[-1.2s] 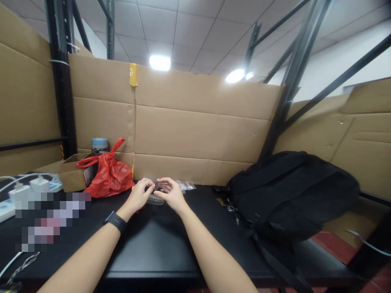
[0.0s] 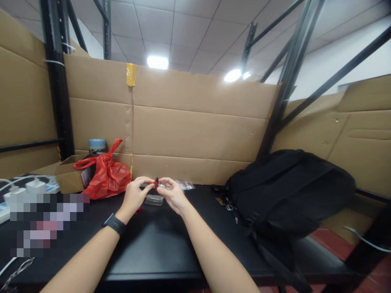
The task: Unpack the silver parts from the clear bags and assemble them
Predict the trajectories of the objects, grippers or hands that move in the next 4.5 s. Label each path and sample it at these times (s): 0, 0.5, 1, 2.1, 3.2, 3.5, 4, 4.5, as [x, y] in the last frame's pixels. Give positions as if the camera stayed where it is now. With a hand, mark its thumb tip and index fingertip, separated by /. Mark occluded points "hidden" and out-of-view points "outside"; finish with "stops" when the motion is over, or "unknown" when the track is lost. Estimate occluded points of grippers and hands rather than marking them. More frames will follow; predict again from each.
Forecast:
round silver disc: [157, 184] [156, 184] [155, 184] [163, 200] [162, 210] stops
round silver disc: hidden hidden hidden hidden [177, 203] [178, 192] [158, 185] [157, 185]
left hand: [180, 184]/[181, 183] [182, 185]/[183, 185] [182, 184]/[183, 184] [176, 197]/[177, 198] [165, 203]/[171, 202] [165, 201]/[165, 204] [183, 188]/[183, 189] [182, 184]/[182, 186]
right hand: [184, 191]/[187, 182] [183, 193]/[186, 185] [182, 192]/[185, 182] [194, 195]/[194, 200] [204, 206]/[205, 198] [201, 199]/[202, 193] [185, 194]/[187, 182] [181, 193]/[186, 182]

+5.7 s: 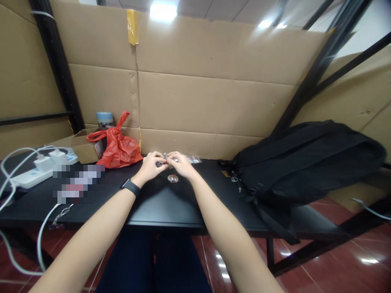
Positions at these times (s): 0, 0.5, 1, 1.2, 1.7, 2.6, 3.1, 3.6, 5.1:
round silver disc: [173, 178] [173, 177] [166, 161] [166, 161] [177, 163] [174, 170] [172, 171] [173, 167] [175, 170]
round silver disc: [166, 159] [161, 162] [164, 161] [164, 161] [177, 163] [174, 170] [172, 171] [173, 167] [175, 170]
left hand: [195, 166]/[194, 165] [187, 161]/[186, 163] [191, 163]/[190, 164] [191, 163]/[190, 163] [190, 174]/[190, 173] [189, 180]/[196, 177] stops
right hand: [193, 160]/[194, 164] [202, 177]/[202, 178] [192, 162]/[194, 161] [192, 162]/[191, 158] [197, 169]/[198, 163] [198, 179]/[196, 170] [198, 176]/[193, 171] [197, 171]/[195, 168] [199, 175]/[202, 174]

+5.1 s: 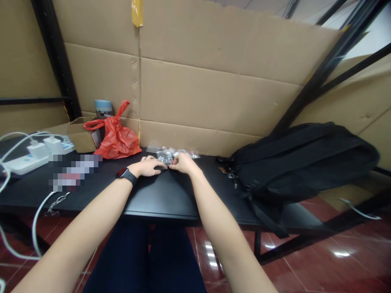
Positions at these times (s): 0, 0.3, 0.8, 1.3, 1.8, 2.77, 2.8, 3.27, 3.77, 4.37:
small clear plastic bag: [165, 161] [166, 162] [165, 160] [165, 165] [164, 161] [161, 161] [161, 161] [161, 160] [161, 158] [196, 148]
left hand: [187, 173]/[194, 170] [188, 173]/[193, 169] [187, 173]/[194, 171] [185, 169]/[188, 168] [186, 164]/[185, 162] [183, 161]/[179, 161] [183, 161]/[179, 160] [183, 165]/[184, 163] [183, 160]/[181, 161] [182, 156]/[182, 156]
right hand: [197, 168]/[200, 168] [198, 168]/[199, 168] [197, 165]/[196, 163] [191, 167]/[192, 163] [197, 167]/[193, 164] [195, 163]/[192, 158] [195, 163]/[191, 157] [192, 164]/[189, 160] [191, 165]/[191, 162] [223, 154]/[225, 150]

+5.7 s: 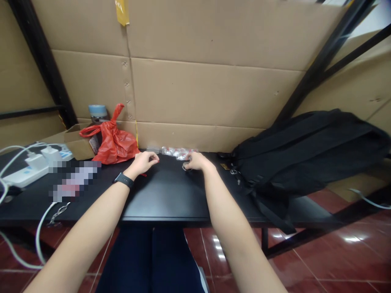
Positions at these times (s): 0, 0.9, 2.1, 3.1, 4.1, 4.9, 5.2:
round silver disc: [186, 165] [159, 154] [161, 153] [162, 156] [165, 171] stops
round silver disc: hidden hidden hidden hidden [185, 167] [163, 155] [163, 154]
left hand: [185, 162]/[184, 163] [187, 156]/[184, 150] [188, 156]/[186, 150] [188, 153]/[190, 153] [174, 168]/[171, 168] [187, 155]/[188, 155] [188, 154]/[188, 154]
right hand: [212, 170]/[212, 162] [188, 161]/[188, 156] [187, 164]/[189, 148] [191, 156]/[191, 160] [210, 172]/[210, 165] [186, 159]/[189, 152] [186, 158]/[190, 151]

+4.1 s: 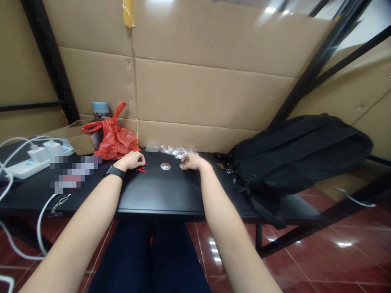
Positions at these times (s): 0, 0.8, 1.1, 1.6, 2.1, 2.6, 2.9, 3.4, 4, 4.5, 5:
round silver disc: [184, 164] [164, 151] stops
left hand: [173, 165]/[171, 165] [187, 152]/[188, 152] [188, 151]/[187, 151] [188, 150]/[189, 151] [188, 150]/[188, 151] [186, 151]/[186, 152] [187, 152]/[187, 152] [188, 149]/[187, 150] [187, 149]/[187, 149] stops
right hand: [209, 170]/[209, 164] [186, 156]/[189, 149] [186, 153]/[190, 148] [190, 150]/[191, 152] [190, 152]/[190, 153] [189, 154]/[190, 150] [189, 152]/[191, 149] [190, 154]/[192, 148] [188, 157]/[192, 145] [189, 155]/[192, 147] [190, 149]/[189, 152]

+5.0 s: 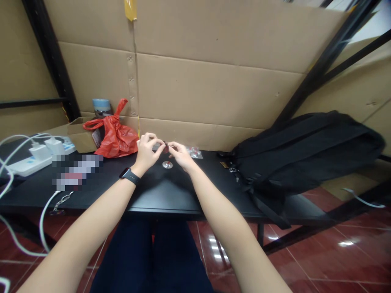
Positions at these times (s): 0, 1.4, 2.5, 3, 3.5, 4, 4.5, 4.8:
round silver disc: [167, 164] [163, 153] [182, 146] [180, 147] [179, 150] [177, 156] [174, 158] [175, 160]
round silver disc: [167, 147] [161, 153] [181, 146] [179, 147] [179, 150] [177, 156] [174, 158] [175, 160]
small clear plastic bag: hidden hidden [156, 145] [154, 149] [159, 155] [164, 158] stops
left hand: [189, 145]/[190, 145] [188, 154]/[186, 156] [180, 154]/[182, 154] [179, 157]/[179, 156] [188, 168]/[188, 164] [193, 172]/[197, 167] [189, 174]/[196, 172] [189, 175]/[195, 172]
right hand: [192, 147]/[191, 150] [190, 156]/[192, 157] [202, 154]/[202, 149] [201, 155]/[200, 151] [201, 158]/[200, 153] [199, 163]/[200, 158] [197, 168]/[201, 163] [201, 171]/[200, 164]

